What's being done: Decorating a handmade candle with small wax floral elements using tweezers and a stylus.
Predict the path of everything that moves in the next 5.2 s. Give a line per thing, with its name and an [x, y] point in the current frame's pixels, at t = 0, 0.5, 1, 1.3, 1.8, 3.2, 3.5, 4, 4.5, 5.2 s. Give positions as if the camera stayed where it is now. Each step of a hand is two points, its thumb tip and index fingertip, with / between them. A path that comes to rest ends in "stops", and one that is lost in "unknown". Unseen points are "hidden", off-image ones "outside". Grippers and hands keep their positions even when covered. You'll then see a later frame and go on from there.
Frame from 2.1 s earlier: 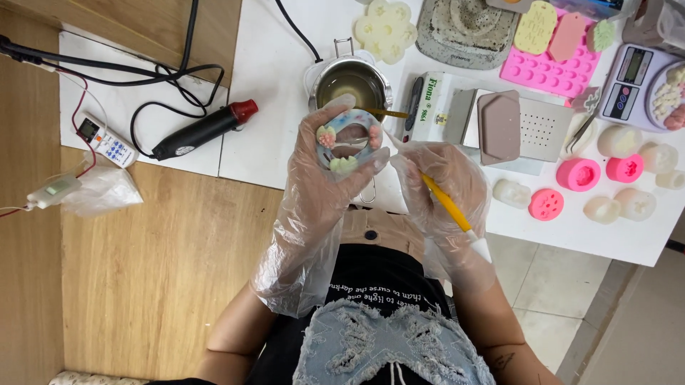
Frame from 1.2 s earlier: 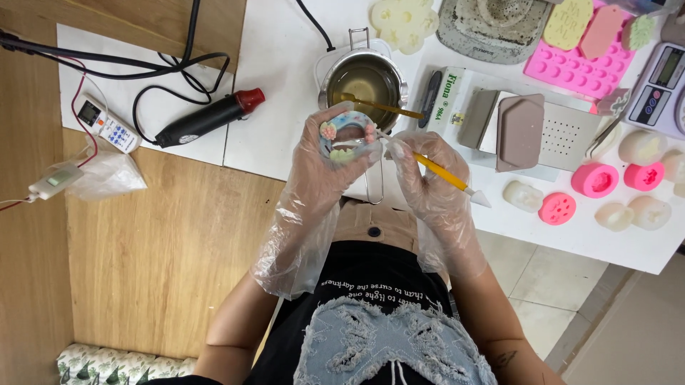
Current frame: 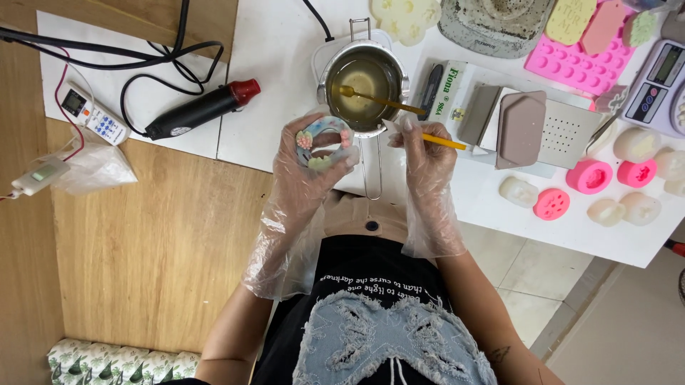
blue wax ring with flowers: [323, 143] [315, 147] [324, 155] [334, 152] [344, 162] [356, 150] [362, 148] [370, 151] [360, 149] [347, 130]
yellow stylus with white tips: [432, 139] [442, 144] [475, 156] [500, 191] [474, 243] [481, 188] [471, 204] [469, 194] [482, 174] [446, 143]
left hand: [354, 160]/[323, 115] [347, 164]/[312, 117] [357, 189]/[326, 110] [363, 196]/[335, 102] [369, 205]/[349, 110] [386, 180]/[355, 112] [390, 178]/[372, 108] [395, 177]/[379, 117] [392, 175]/[360, 114] [375, 153]/[345, 102]
right hand: [409, 124]/[407, 132] [414, 130]/[415, 137] [440, 133]/[442, 132] [462, 160]/[464, 160] [432, 206]/[434, 188] [438, 160]/[440, 154] [432, 173]/[440, 169] [431, 168]/[441, 165] [442, 149]/[453, 150] [412, 129]/[421, 126]

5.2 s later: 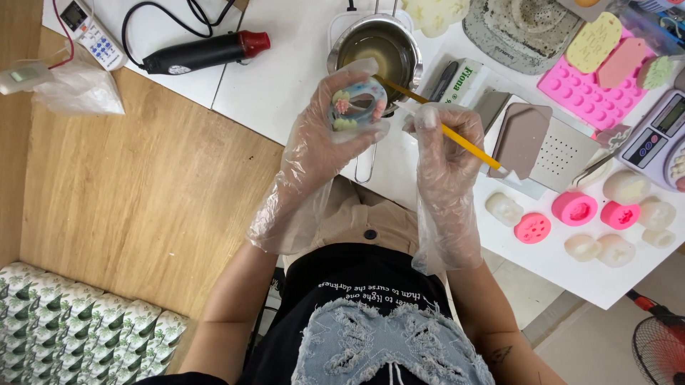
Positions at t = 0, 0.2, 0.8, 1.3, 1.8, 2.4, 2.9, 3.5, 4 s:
blue wax ring with flowers: [359, 105] [361, 109] [368, 120] [373, 123] [375, 126] [377, 130] [381, 130] stops
yellow stylus with white tips: [458, 140] [461, 143] [475, 171] [478, 174] [474, 183] [489, 183] [496, 183] stops
left hand: [382, 136]/[363, 74] [382, 137]/[368, 78] [393, 146]/[378, 91] [400, 147]/[386, 93] [399, 149]/[395, 99] [391, 165]/[399, 107] [395, 161]/[404, 106] [389, 164]/[405, 104] [395, 162]/[413, 111]
right hand: [426, 118]/[435, 118] [429, 120]/[438, 119] [434, 138]/[442, 141] [435, 139]/[442, 144] [430, 146]/[439, 149] [437, 153]/[446, 151] [442, 151]/[445, 151] [439, 154]/[456, 154] [440, 153]/[450, 154]

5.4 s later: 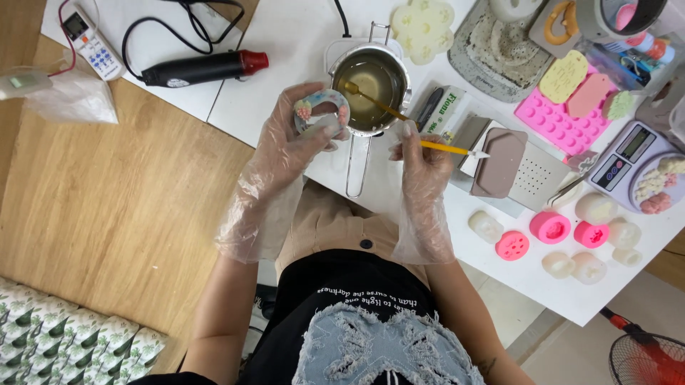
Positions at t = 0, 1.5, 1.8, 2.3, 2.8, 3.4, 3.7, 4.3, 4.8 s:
blue wax ring with flowers: [322, 113] outside outside outside outside outside outside [650, 105] [429, 78]
yellow stylus with white tips: [439, 147] outside outside outside outside outside outside outside [605, 162]
left hand: [331, 128]/[318, 86] outside outside outside outside outside outside outside [427, 18]/[441, 5]
right hand: [409, 129]/[408, 138] outside outside outside outside outside outside outside [566, 137]/[555, 129]

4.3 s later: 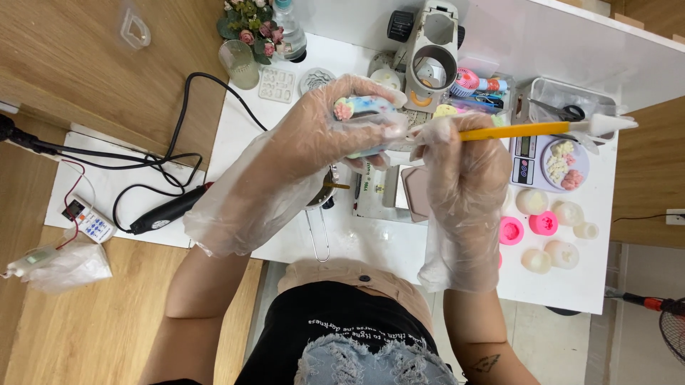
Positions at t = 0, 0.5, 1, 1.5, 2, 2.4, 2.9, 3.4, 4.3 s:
blue wax ring with flowers: [366, 124] [297, 155] [255, 198] [269, 186] [313, 192] [327, 201] [333, 203] stops
yellow stylus with white tips: [507, 132] [432, 161] [357, 207] [356, 218] [385, 202] [392, 195] [389, 201] [392, 197] [389, 194]
left hand: [390, 135]/[393, 104] [270, 128]/[292, 121] [212, 183]/[248, 170] [227, 173]/[258, 154] [277, 174]/[305, 163] [308, 172]/[320, 180] [311, 172]/[326, 175] [324, 174]/[331, 174] [326, 177]/[329, 176]
right hand: [445, 127]/[437, 142] [402, 157]/[398, 156] [338, 200]/[339, 200] [339, 210]/[341, 207] [351, 186]/[358, 192] [353, 183]/[356, 189] [351, 186]/[357, 190] [356, 185]/[363, 188] [352, 183]/[358, 184]

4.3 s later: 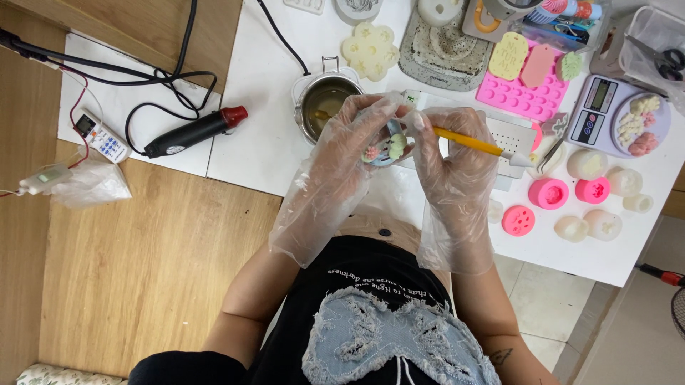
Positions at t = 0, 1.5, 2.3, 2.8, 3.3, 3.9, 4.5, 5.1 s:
yellow stylus with white tips: [462, 140] [471, 133] [457, 123] [446, 140] [439, 147] [440, 159] stops
left hand: [382, 104]/[382, 101] [385, 102]/[386, 98] [372, 101]/[376, 98] [368, 99]/[370, 99] [369, 100]/[374, 98] stops
right hand: [416, 118]/[423, 120] [421, 117]/[425, 123] [408, 109]/[410, 120] [402, 120]/[411, 123] [396, 124]/[406, 127] [397, 127]/[411, 135] [398, 128]/[417, 134] [399, 129]/[410, 134]

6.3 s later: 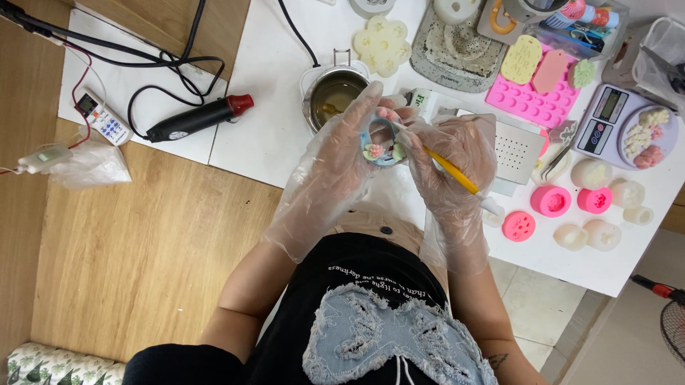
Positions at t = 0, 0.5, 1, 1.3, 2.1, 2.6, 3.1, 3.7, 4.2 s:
blue wax ring with flowers: [383, 138] [381, 136] [362, 122] [360, 122] [368, 125] stops
yellow stylus with white tips: [445, 166] [444, 159] [411, 160] [398, 159] stops
left hand: [370, 88]/[387, 103] [365, 91]/[384, 106] [331, 89]/[360, 92] [340, 95]/[356, 92] [351, 97]/[357, 96] stops
right hand: [403, 132]/[421, 135] [404, 132]/[415, 129] [387, 147]/[400, 144] [373, 142]/[392, 148] [380, 134]/[393, 145] stops

